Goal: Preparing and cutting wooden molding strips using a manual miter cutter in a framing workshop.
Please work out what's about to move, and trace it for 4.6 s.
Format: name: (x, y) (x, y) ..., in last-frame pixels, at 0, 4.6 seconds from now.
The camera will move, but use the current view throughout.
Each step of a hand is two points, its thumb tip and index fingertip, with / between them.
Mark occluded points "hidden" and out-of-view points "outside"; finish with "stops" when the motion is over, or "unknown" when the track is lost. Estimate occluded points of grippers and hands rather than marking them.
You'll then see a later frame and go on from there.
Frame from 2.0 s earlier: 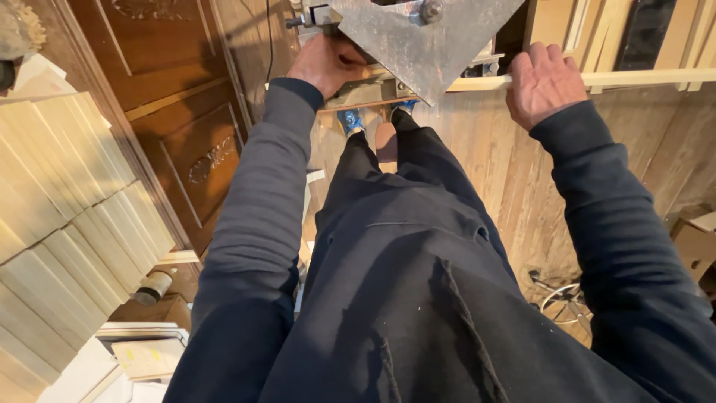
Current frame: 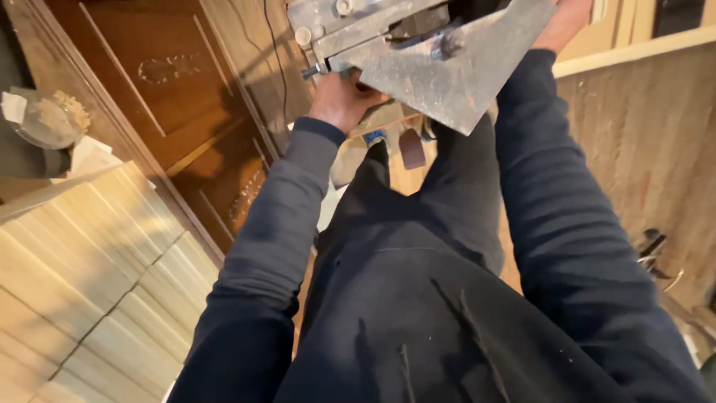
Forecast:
long wooden molding strip: (615, 56) (610, 77)
left hand: (385, 94)/(371, 80) (343, 151)/(360, 145)

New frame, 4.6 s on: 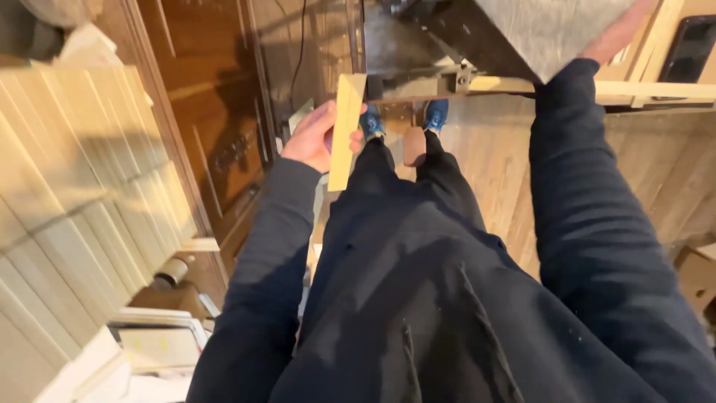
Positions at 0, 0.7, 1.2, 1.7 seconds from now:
short wooden molding piece: (346, 131) (404, 163) (395, 169) (379, 177)
small wooden offcut: hidden (453, 127) (465, 138) (462, 132)
left hand: (332, 108)/(350, 107) (414, 142)/(420, 144) (403, 164)/(414, 158) (395, 182)/(407, 176)

